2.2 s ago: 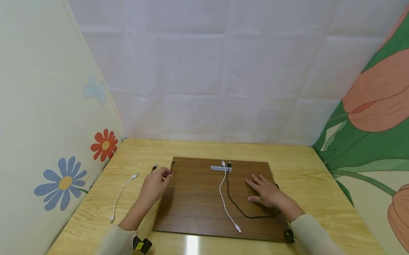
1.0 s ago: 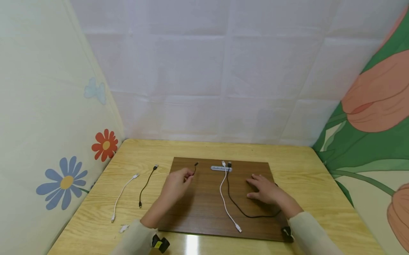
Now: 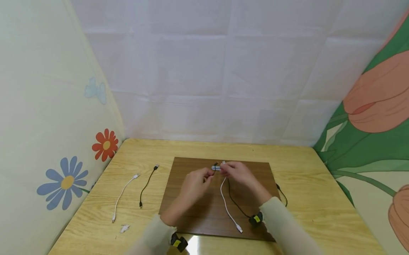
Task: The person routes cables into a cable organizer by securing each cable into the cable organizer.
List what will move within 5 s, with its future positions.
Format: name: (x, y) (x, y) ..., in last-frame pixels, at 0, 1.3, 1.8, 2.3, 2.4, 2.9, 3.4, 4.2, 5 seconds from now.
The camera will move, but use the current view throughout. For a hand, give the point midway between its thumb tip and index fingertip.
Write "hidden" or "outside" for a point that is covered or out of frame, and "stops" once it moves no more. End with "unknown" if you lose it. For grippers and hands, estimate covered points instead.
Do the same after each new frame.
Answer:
short black USB cable: (214, 172) (218, 177) stops
left hand: (214, 178) (218, 184) (217, 191) (217, 193) stops

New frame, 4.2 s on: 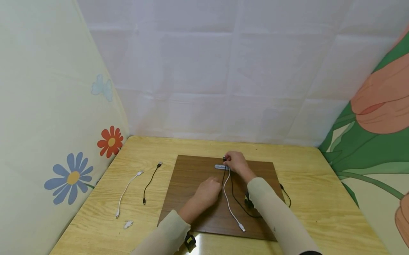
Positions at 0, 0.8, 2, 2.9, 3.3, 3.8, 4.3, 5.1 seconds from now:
left hand: (217, 193) (218, 193) (224, 198) (219, 194) (209, 193) (185, 187) (170, 187) (153, 187)
right hand: (227, 163) (227, 163) (239, 167) (244, 181) stops

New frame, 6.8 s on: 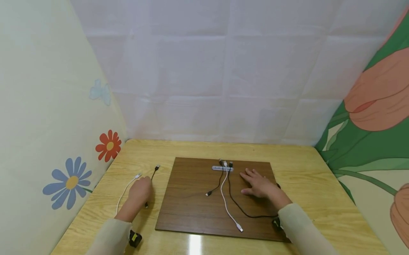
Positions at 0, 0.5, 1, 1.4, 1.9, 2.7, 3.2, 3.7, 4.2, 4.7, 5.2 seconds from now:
short black USB cable: (151, 181) (152, 181) (154, 176) (158, 171) (168, 168) (184, 169) (194, 168) (201, 171) (211, 179) stops
left hand: (147, 188) (148, 186) (154, 179) (160, 172) (171, 171) (187, 171) (197, 171) (206, 172) (215, 182) stops

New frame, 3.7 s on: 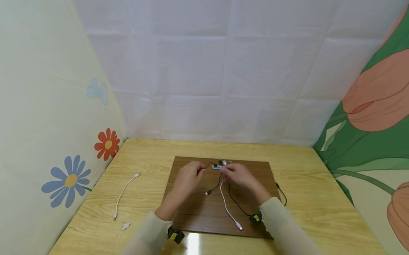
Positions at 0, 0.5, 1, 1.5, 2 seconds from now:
short black USB cable: (205, 168) (215, 177) stops
left hand: (206, 171) (216, 181) (215, 184) (213, 183) (208, 188)
right hand: (223, 173) (221, 167) (221, 167) (222, 163) (221, 163)

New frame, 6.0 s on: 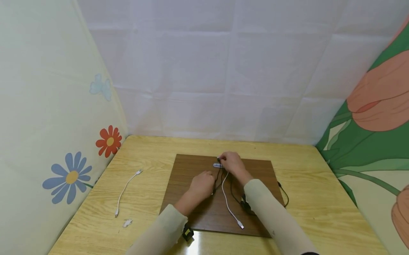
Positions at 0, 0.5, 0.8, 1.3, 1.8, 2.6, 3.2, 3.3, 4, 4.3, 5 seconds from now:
short white USB cable: (123, 191) (123, 191) (123, 191) (123, 191) (123, 191) (123, 191) (123, 191) (123, 191) (123, 191) (128, 182) (127, 186)
left hand: (213, 186) (213, 185) (207, 185) (198, 187) (184, 184) (161, 181) (143, 182) (140, 183) (129, 186) (125, 189) (123, 193)
right hand: (222, 160) (230, 164) (237, 170) (245, 179) (247, 183) stops

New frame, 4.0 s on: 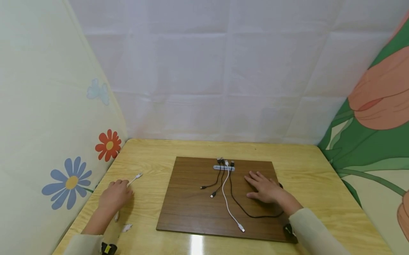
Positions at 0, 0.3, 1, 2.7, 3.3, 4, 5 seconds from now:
short white USB cable: (128, 184) (127, 186) (126, 189) (135, 175) (143, 172) (157, 169) (179, 168)
left hand: (128, 189) (125, 193) (123, 196) (134, 180) (143, 175) (156, 174) (179, 172)

